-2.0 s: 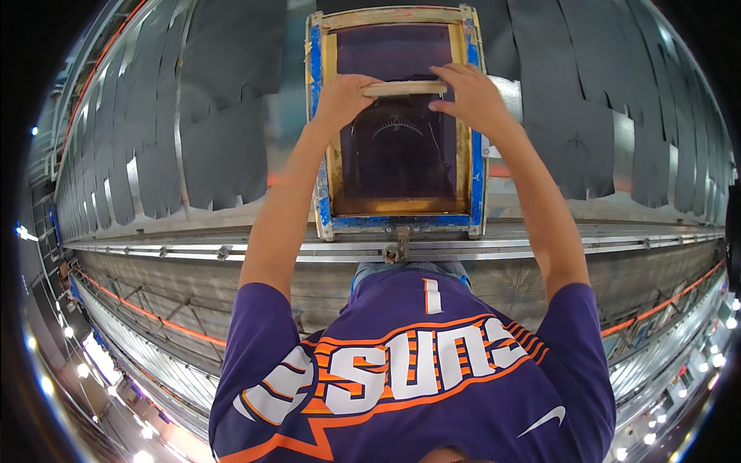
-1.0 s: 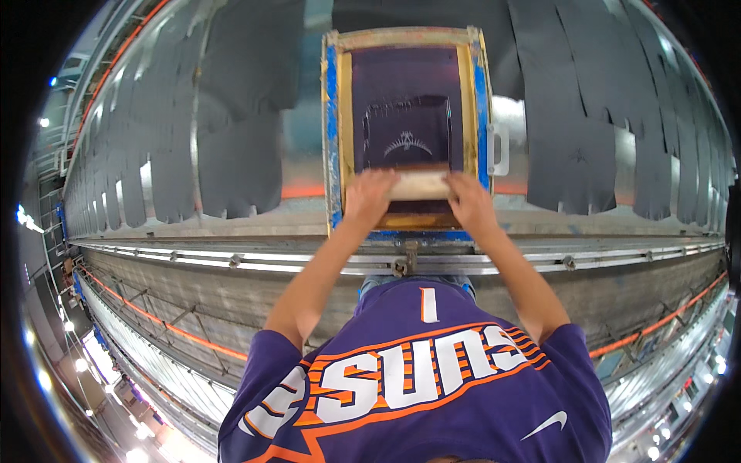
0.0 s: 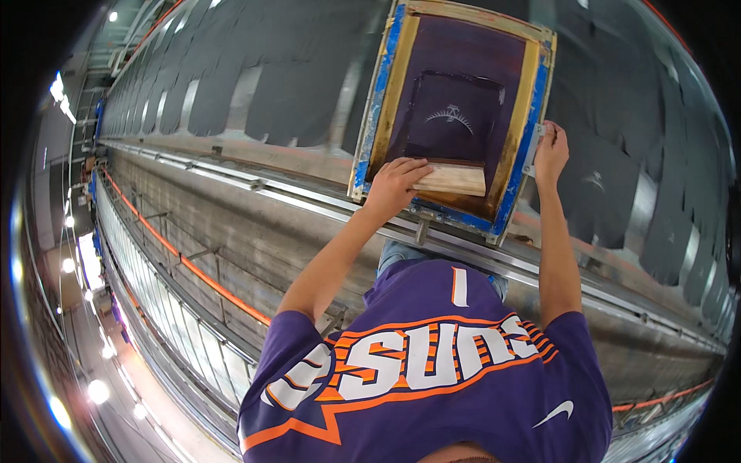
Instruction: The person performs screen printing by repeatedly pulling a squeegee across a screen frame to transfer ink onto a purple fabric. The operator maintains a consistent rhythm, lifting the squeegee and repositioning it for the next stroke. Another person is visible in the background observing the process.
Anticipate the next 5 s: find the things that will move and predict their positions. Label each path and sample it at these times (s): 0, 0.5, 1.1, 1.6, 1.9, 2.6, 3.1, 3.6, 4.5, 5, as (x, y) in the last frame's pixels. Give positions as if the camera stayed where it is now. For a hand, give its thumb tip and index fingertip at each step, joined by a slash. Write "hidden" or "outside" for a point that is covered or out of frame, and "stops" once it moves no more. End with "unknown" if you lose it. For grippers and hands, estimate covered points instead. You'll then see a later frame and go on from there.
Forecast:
wooden squeegee: (445, 177) (413, 200) (443, 105) (449, 84) (445, 143) (406, 170) (298, 156) (293, 167) (304, 112) (309, 137)
wooden screen printing frame with blue tape: (454, 117) (431, 114) (429, 105) (429, 105) (429, 105) (405, 101) (313, 96) (327, 99) (321, 96) (321, 96)
left hand: (417, 189)/(433, 168) (387, 199)/(402, 186) (412, 104)/(427, 93) (420, 86)/(433, 75) (412, 137)/(425, 129) (381, 179)/(392, 158) (286, 167)/(293, 151) (281, 176)/(290, 163) (283, 116)/(295, 102) (286, 137)/(297, 129)
right hand: (551, 125)/(546, 124) (530, 120)/(529, 119) (472, 118)/(471, 104) (479, 98)/(478, 84) (472, 157)/(472, 139) (521, 98)/(523, 99) (409, 90)/(415, 89) (421, 100)/(428, 95) (327, 123)/(325, 105) (327, 153)/(330, 135)

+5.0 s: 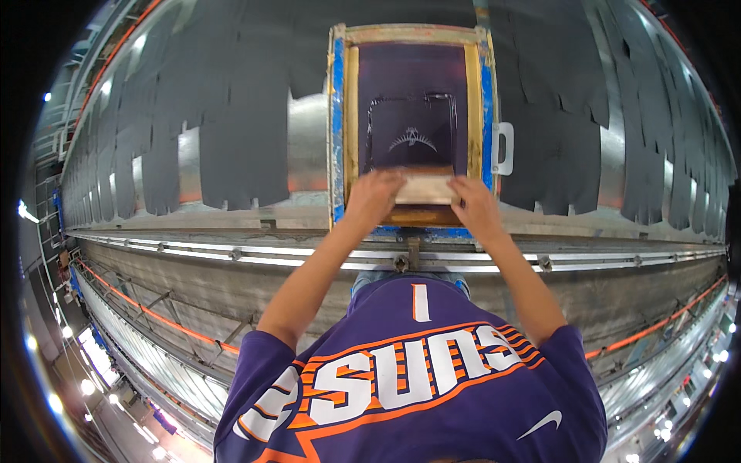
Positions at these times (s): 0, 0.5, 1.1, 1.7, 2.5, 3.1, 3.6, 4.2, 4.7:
wooden squeegee: (423, 188) (418, 206) (260, 209) (251, 153) (246, 127) (254, 198) (225, 211) (172, 225) (165, 172)
wooden screen printing frame with blue tape: (412, 134) (411, 133) (252, 147) (243, 149) (243, 149) (239, 154) (216, 152) (170, 170) (166, 174)
left hand: (388, 192)/(402, 179) (392, 220)/(403, 197) (244, 227)/(245, 206) (234, 168)/(238, 149) (229, 142)/(236, 127) (241, 209)/(244, 192) (219, 228)/(215, 209) (168, 238)/(164, 224) (158, 183)/(158, 170)
right hand: (451, 203)/(451, 182) (513, 112)/(511, 106) (327, 115)/(330, 112) (277, 135)/(280, 112) (270, 132)/(263, 119) (306, 148)/(315, 128) (277, 109)/(285, 106) (198, 147)/(204, 141) (161, 169)/(163, 152)

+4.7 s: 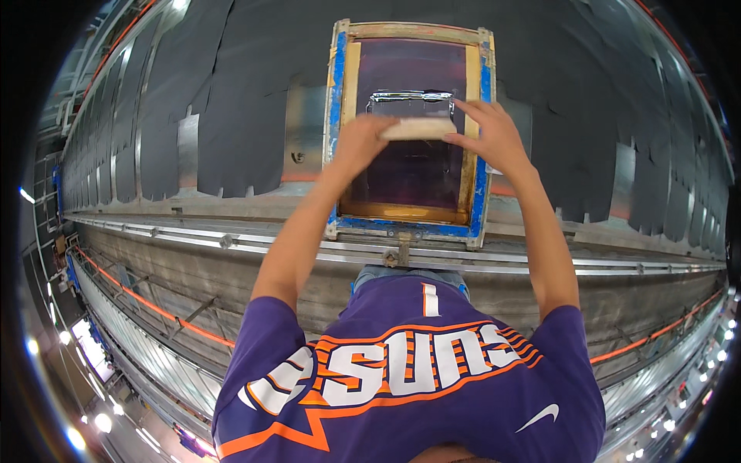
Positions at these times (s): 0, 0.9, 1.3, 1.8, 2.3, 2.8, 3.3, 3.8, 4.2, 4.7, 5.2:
wooden squeegee: (415, 128) (418, 133) (409, 189) (360, 198) (248, 193) (249, 164) (246, 176) (250, 140) (245, 188) (203, 198) (162, 205)
wooden screen printing frame with blue tape: (410, 132) (410, 132) (410, 132) (361, 122) (251, 134) (252, 139) (252, 139) (252, 139) (252, 139) (211, 139) (168, 155)
left hand: (382, 141)/(396, 121) (383, 141)/(396, 125) (381, 200)/(392, 183) (337, 212)/(340, 192) (235, 209)/(235, 192) (232, 171)/(236, 158) (229, 179)/(236, 166) (233, 148)/(238, 137) (228, 196)/(231, 181) (196, 212)/(192, 195) (156, 215)/(154, 203)
right hand: (457, 126)/(462, 104) (448, 144)/(444, 128) (489, 142)/(496, 129) (459, 101)/(459, 98) (319, 108)/(323, 106) (292, 122)/(304, 105) (268, 180)/(262, 164) (270, 146)/(266, 133) (302, 134)/(317, 117) (249, 112)/(254, 108) (191, 137)/(195, 132)

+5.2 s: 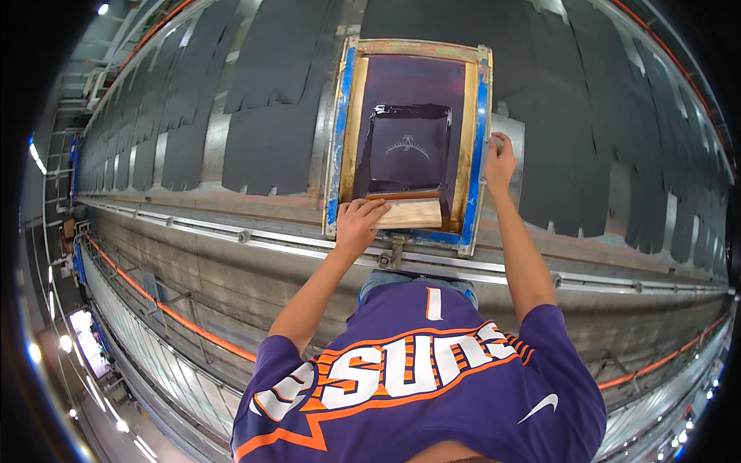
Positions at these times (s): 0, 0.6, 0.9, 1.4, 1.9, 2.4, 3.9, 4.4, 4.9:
wooden squeegee: (404, 213) (417, 125) (412, 184) (419, 147) (410, 196) (315, 192) (274, 143) (271, 187) (266, 191)
wooden screen printing frame with blue tape: (410, 142) (410, 145) (410, 145) (410, 145) (409, 144) (313, 136) (275, 143) stops
left hand: (372, 225)/(388, 206) (390, 132)/(400, 121) (378, 182)/(395, 168) (388, 148)/(400, 140) (381, 202)/(395, 184) (295, 210)/(301, 189) (256, 152)/(263, 138) (254, 190)/(261, 179) (252, 204)/(255, 186)
right hand: (493, 139)/(494, 135) (442, 136)/(443, 120) (441, 196)/(436, 174) (446, 160)/(444, 144) (491, 138)/(497, 133) (395, 114)/(400, 112) (293, 148)/(286, 132) (286, 198)/(286, 179) (345, 111)/(353, 109)

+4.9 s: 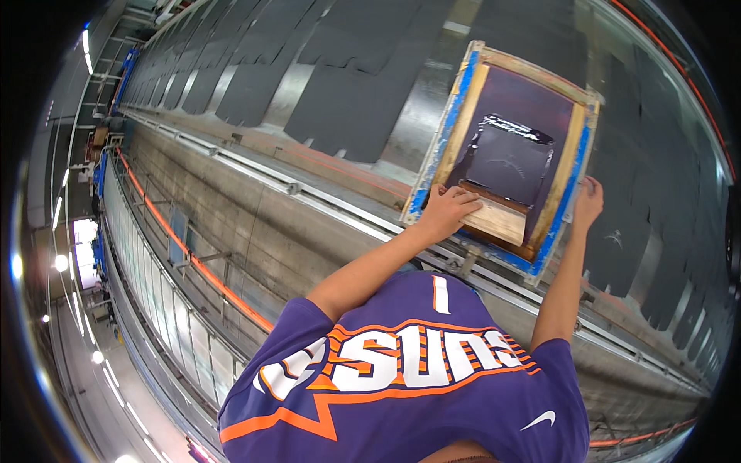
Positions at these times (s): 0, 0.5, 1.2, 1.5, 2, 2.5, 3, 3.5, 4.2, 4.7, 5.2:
wooden squeegee: (491, 215) (362, 167) (349, 152) (370, 90) (364, 96) (346, 147) (334, 155) (255, 130) (263, 84) (254, 108) (256, 116)
wooden screen printing frame with blue tape: (508, 159) (387, 112) (353, 105) (353, 105) (353, 105) (353, 105) (352, 103) (268, 89) (261, 90) stops
left hand: (460, 218)/(480, 203) (334, 174)/(350, 156) (326, 157)/(337, 142) (347, 96)/(359, 88) (341, 101)/(353, 92) (325, 148)/(335, 137) (313, 161)/(323, 144) (241, 139)/(246, 124) (254, 90)/(260, 82) (244, 111)/(251, 101) (246, 118)/(252, 110)
right hand: (586, 177)/(587, 176) (478, 121)/(481, 122) (436, 118)/(446, 117) (384, 106)/(390, 88) (388, 108)/(385, 94) (365, 162)/(370, 143) (435, 102)/(439, 102) (316, 82)/(321, 83) (270, 83)/(277, 71) (264, 113)/(264, 100) (264, 124)/(267, 113)

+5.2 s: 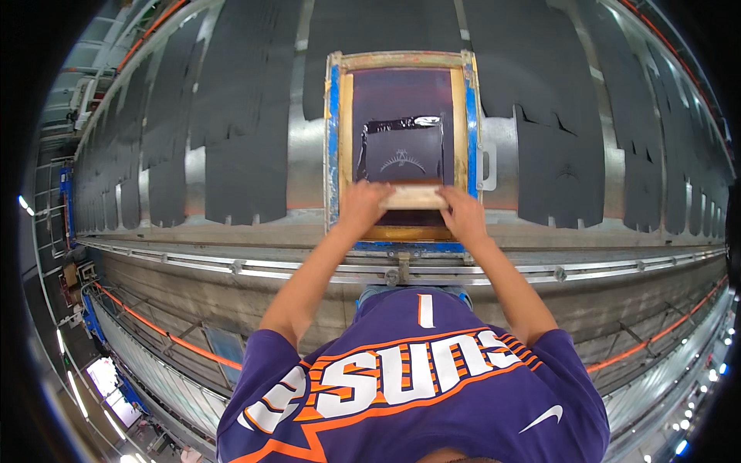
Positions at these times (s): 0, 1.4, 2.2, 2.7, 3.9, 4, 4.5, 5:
wooden squeegee: (411, 197) (268, 237) (262, 203) (267, 186) (187, 221) (185, 225) (180, 198) (181, 210)
wooden screen printing frame with blue tape: (402, 154) (259, 167) (263, 166) (263, 166) (185, 181) (185, 184) stops
left hand: (381, 202)/(391, 188) (252, 248)/(252, 231) (245, 206)/(250, 191) (249, 194)/(254, 181) (181, 233)/(178, 219) (179, 236)/(176, 222) (173, 206)/(173, 195) (173, 216)/(174, 205)
right hand: (441, 206)/(439, 190) (323, 138)/(327, 135) (286, 207)/(278, 192) (288, 191)/(282, 177) (208, 161)/(213, 158) (207, 163)/(211, 159) (181, 181)/(187, 166) (192, 218)/(187, 205)

